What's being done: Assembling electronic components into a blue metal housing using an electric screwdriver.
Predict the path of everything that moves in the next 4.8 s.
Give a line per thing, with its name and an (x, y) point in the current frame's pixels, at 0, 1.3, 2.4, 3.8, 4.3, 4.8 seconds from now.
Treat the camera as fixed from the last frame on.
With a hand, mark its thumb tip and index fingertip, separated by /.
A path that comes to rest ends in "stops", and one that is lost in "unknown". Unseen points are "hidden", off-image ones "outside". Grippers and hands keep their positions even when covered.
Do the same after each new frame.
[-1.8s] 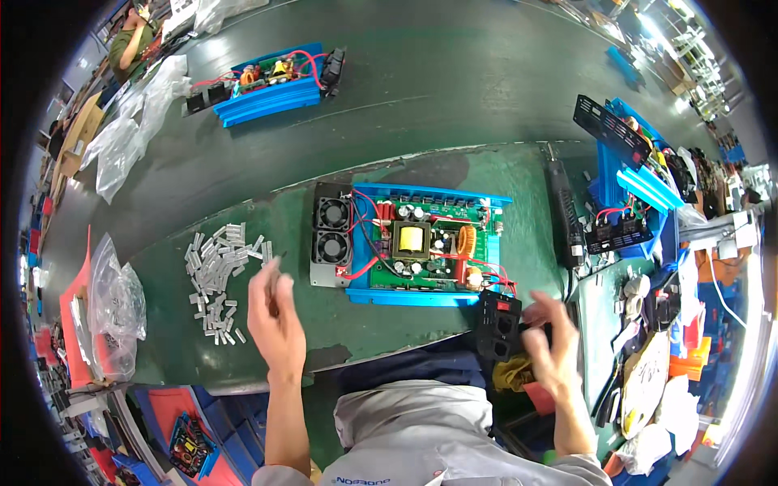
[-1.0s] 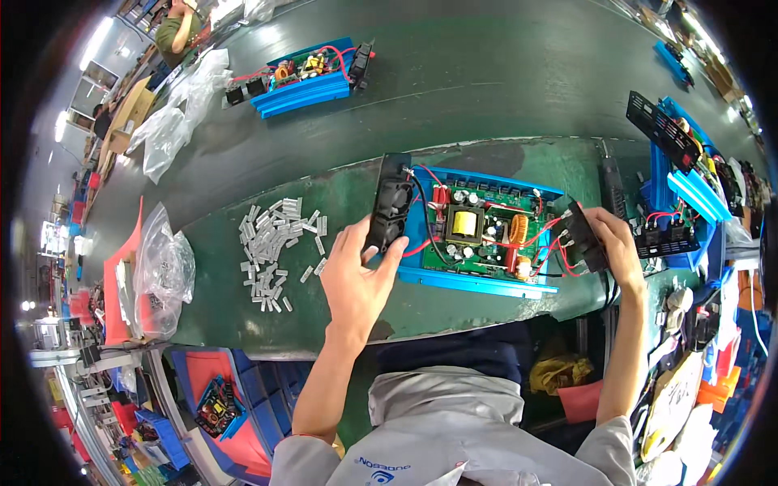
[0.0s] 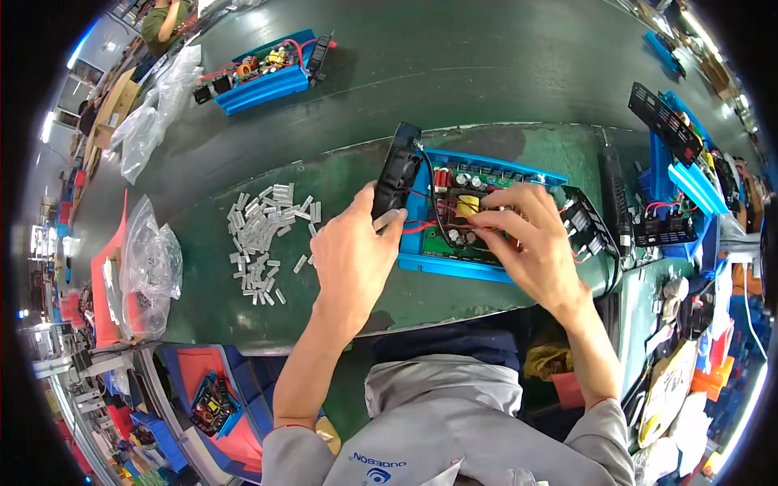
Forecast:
black end panel with two fans: (396, 174) (386, 218) stops
metal tweezers: hidden (420, 327) (257, 281) (441, 285) (481, 267) (430, 250)
small metal clamp plate: hidden hidden (263, 257) (514, 296) (528, 287) (478, 253)
left hand: (393, 215)/(372, 188) (430, 301)/(427, 281) (267, 270)/(260, 260) (434, 262)/(458, 270) (494, 278)/(490, 263) (443, 255)/(438, 246)
right hand: (486, 235)/(481, 218) (507, 291)/(511, 273) (523, 264)/(527, 251) (520, 285)/(521, 274) (528, 287)/(530, 274) (612, 257)/(628, 244)

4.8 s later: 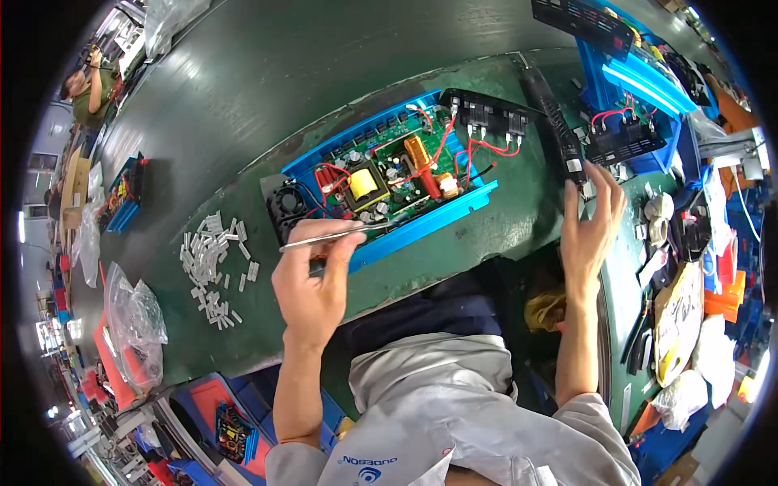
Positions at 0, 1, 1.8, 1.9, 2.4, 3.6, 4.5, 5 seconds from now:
black electric screwdriver: (554, 122) (444, 306) (449, 313) (453, 318) (468, 318) (455, 319) (455, 322) (463, 323)
metal tweezers: (334, 236) (336, 224) (337, 233) (357, 236) (366, 247) (351, 247) (405, 272) (415, 276)
left hand: (349, 237)/(343, 229) (358, 219)/(350, 208) (361, 221)/(351, 215) (376, 230)/(368, 224) (380, 238)/(374, 226) (359, 247)/(353, 234) (383, 264)/(387, 232) (394, 261)/(398, 231)
right hand: (567, 186)/(581, 167) (449, 359)/(456, 321) (483, 317)/(436, 336) (489, 315)/(435, 347) (504, 316)/(451, 357) (475, 349)/(438, 357) (495, 325)/(440, 357) (495, 322)/(439, 350)

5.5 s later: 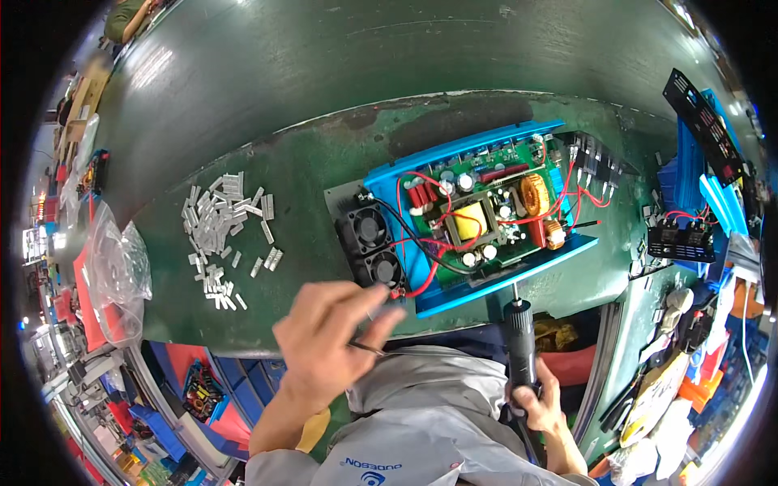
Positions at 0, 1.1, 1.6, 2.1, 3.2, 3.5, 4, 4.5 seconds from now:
black electric screwdriver: (520, 352) hidden hidden hidden (637, 208) (626, 225) (487, 349) (465, 343)
metal tweezers: (365, 347) (236, 274) hidden hidden (413, 285) (422, 281) (398, 281) (377, 266)
small metal clamp plate: hidden (240, 252) (386, 265) hidden (477, 266) (478, 261) hidden hidden
left hand: (392, 309)/(389, 292) (244, 268)/(231, 257) (359, 291)/(348, 292) (385, 303)/(393, 298) (425, 287)/(420, 277) (432, 278)/(433, 273) (426, 268)/(429, 264) (399, 257)/(392, 243)
right hand: (515, 387)/(510, 368) (609, 260)/(619, 238) (437, 253)/(432, 226) (497, 273)/(487, 257) (632, 251)/(654, 239) (610, 273)/(644, 253) (465, 395)/(481, 367) (483, 380)/(476, 353)

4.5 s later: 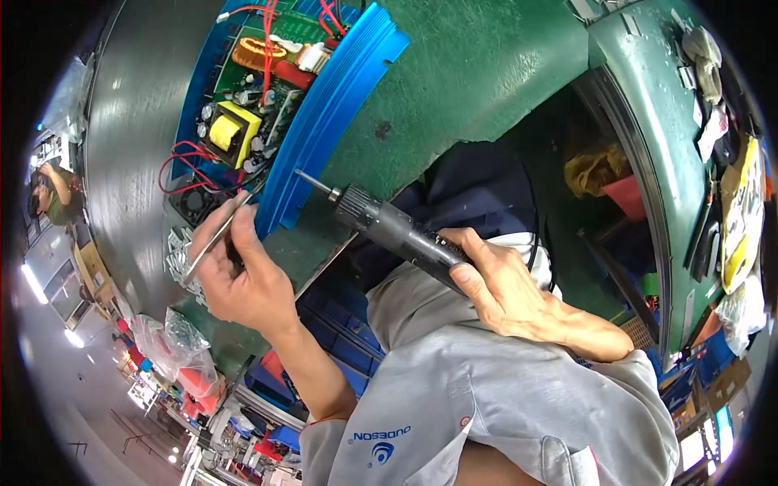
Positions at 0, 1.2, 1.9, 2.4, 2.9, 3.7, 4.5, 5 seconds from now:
blue metal housing with circuit board: (270, 103) (270, 103) (270, 103) (331, 61) (298, 36) hidden (313, 59) (241, 117)
black end panel with sockets: outside outside outside outside hidden hidden (252, 107) (216, 214)
black electric screwdriver: (401, 233) (440, 232) (448, 235) hidden hidden hidden hidden hidden
metal tweezers: (219, 233) (311, 214) (339, 230) hidden hidden hidden hidden (273, 248)
left hand: (233, 211)/(221, 205) (301, 210)/(275, 180) (311, 207)/(294, 173) (255, 68)/(257, 68) (274, 38)/(281, 44) (243, 172)/(254, 179) (256, 185)/(258, 199) (247, 225)/(249, 235)
right hand: (451, 269)/(440, 236) (461, 290)/(469, 263) (493, 217)/(440, 266) (577, 135)/(557, 131) (396, 12)/(417, 4) outside outside/(280, 5) (236, 62)/(201, 80)

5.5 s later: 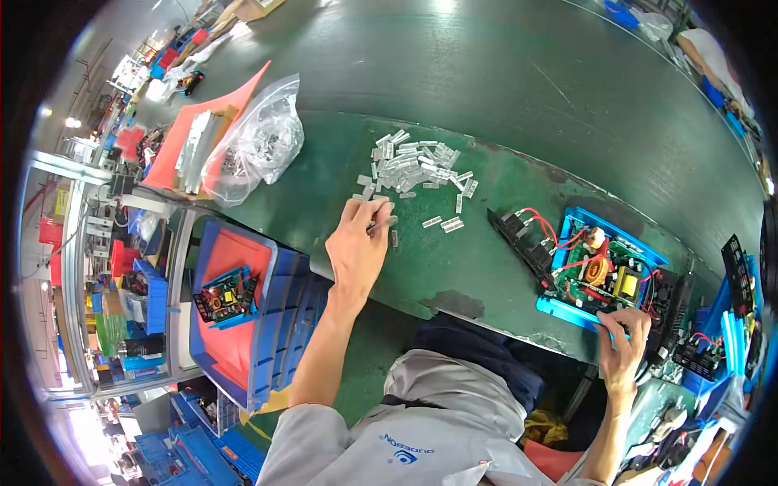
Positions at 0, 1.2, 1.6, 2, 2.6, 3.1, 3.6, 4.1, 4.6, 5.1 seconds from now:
black electric screwdriver: hidden hidden hidden (676, 320) (676, 320) (632, 373) (549, 381) (559, 385) (553, 398) (560, 393)
metal tweezers: (377, 226) hidden hidden (562, 298) (580, 300) (593, 305) (587, 295) (591, 287) (585, 310) (585, 313)
small metal clamp plate: (381, 200) hidden hidden (584, 334) (599, 311) (593, 304) (587, 298) hidden hidden hidden
left hand: (388, 210)/(385, 204) (548, 276)/(543, 278) (558, 295)/(555, 282) (560, 316)/(565, 298) (573, 308)/(574, 295) (582, 311)/(590, 305) (581, 287)/(584, 277) (584, 284)/(585, 273) (577, 309)/(588, 304) (581, 315)/(594, 309)
right hand: (601, 329)/(602, 315) (589, 312)/(588, 295) (590, 321)/(594, 307) (587, 339)/(586, 326) (642, 360)/(654, 352) (595, 409)/(626, 398) (507, 412)/(532, 392) (558, 402)/(519, 389) (556, 410)/(509, 405) (558, 419)/(512, 407)

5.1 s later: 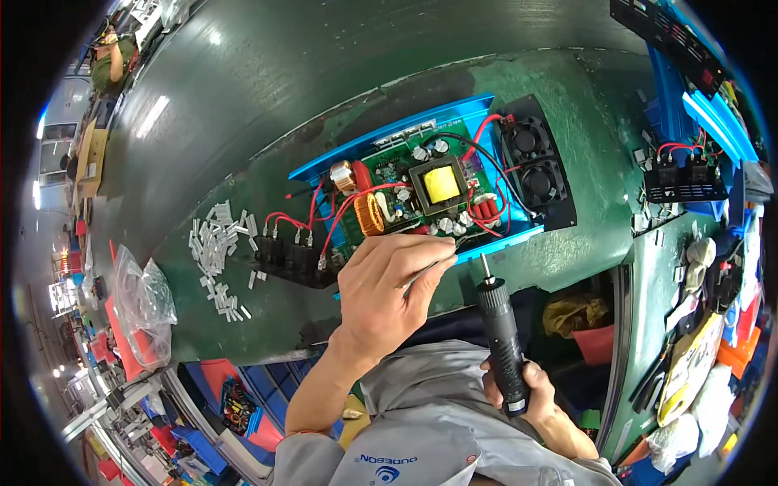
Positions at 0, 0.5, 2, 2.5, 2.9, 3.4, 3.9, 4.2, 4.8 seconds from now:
black electric screwdriver: (502, 344) (498, 345) (530, 312) (537, 307) (529, 312) (527, 318) (529, 319) (507, 334) (452, 339)
metal tweezers: (425, 267) (469, 290) hidden (269, 298) (262, 308) (262, 308) (262, 308) (262, 308) hidden
small metal clamp plate: hidden hidden hidden hidden (228, 243) (252, 222) (261, 268) (294, 257) (402, 223)
left hand: (442, 260)/(442, 248) (452, 273)/(466, 242) (469, 254)/(461, 230) (278, 286)/(270, 275) (233, 250)/(228, 245) (242, 242)/(244, 236) (240, 278)/(247, 269) (216, 286)/(220, 276) (384, 230)/(386, 214)
right hand: (528, 364)/(477, 368) (502, 375)/(484, 358) (557, 322)/(516, 321) (566, 322)/(531, 308) (558, 328)/(522, 310) (552, 333)/(518, 313) (551, 332)/(517, 311) (528, 350)/(502, 338) (479, 357)/(464, 333)

